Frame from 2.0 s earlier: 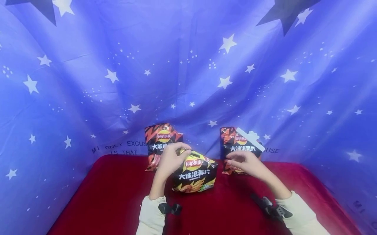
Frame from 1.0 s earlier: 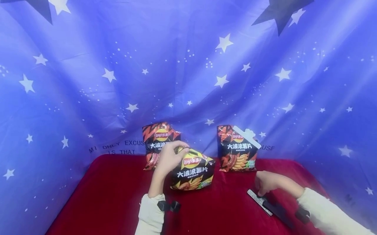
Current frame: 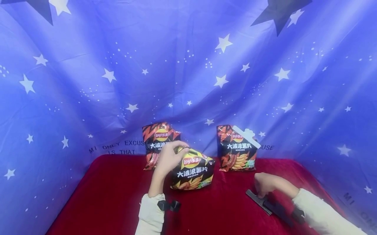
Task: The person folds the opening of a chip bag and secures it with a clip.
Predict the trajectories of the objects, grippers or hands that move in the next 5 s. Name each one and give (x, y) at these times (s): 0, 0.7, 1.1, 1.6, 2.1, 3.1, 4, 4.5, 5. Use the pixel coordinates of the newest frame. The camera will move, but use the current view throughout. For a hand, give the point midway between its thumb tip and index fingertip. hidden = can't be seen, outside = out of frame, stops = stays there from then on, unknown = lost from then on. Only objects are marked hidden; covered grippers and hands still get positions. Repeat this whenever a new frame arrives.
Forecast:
black bag clip: (260, 201) (248, 197) (246, 196) (236, 176) (216, 150) (213, 143) (213, 145) (210, 150) (211, 148)
right hand: (267, 198) (251, 193) (249, 194) (241, 178) (225, 146) (222, 140) (222, 142) (218, 147) (219, 146)

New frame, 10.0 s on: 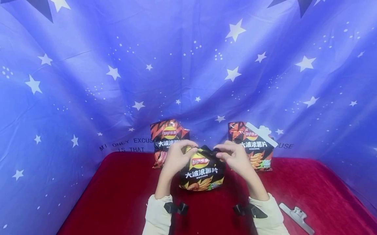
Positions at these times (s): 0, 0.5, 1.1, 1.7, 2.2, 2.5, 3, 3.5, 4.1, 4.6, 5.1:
yellow and black chip bag: (201, 170) (201, 170) (201, 170) (200, 170) (200, 169) (200, 168) (200, 167) (200, 164) (209, 149) (213, 140) (212, 143)
black bag clip: (208, 154) (208, 154) (209, 157) (209, 158) (210, 155) (211, 154) (211, 154) (213, 152) (224, 136) (226, 127) (224, 130)
left hand: (203, 148) (203, 148) (203, 148) (204, 149) (202, 147) (202, 146) (187, 164) (184, 161) (195, 142) (198, 138) (198, 140)
right hand: (220, 152) (220, 153) (218, 153) (217, 155) (221, 152) (224, 162) (225, 162) (227, 162) (238, 146) (243, 136) (239, 138)

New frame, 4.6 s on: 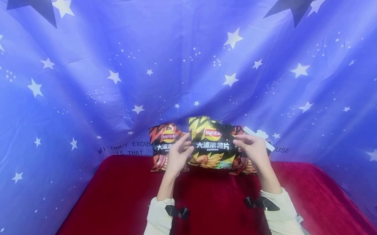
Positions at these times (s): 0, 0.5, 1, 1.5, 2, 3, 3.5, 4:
yellow and black chip bag: (211, 144) (210, 147) (211, 147) (213, 151) (213, 153) stops
black bag clip: (224, 131) (222, 133) (223, 134) (223, 138) stops
left hand: (196, 141) (197, 143) (199, 142) (201, 146) (201, 147) (156, 139) (157, 146) (156, 146)
right hand: (240, 139) (236, 141) (236, 142) (237, 146) (237, 146) (200, 139) (194, 144) (189, 146)

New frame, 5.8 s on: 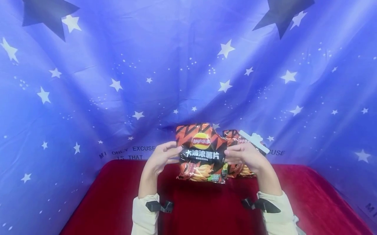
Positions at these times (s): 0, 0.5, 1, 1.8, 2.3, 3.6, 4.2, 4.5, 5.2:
red and black chip bag: (201, 153) (203, 168) (200, 173) (200, 174) (200, 174) (199, 174) (198, 175) stops
left hand: (186, 149) (191, 164) (188, 170) (186, 163) (200, 146) (202, 152) (197, 152) (195, 152) (193, 153)
right hand: (229, 154) (230, 168) (227, 173) (226, 172) (227, 169) (222, 166) (220, 165) stops

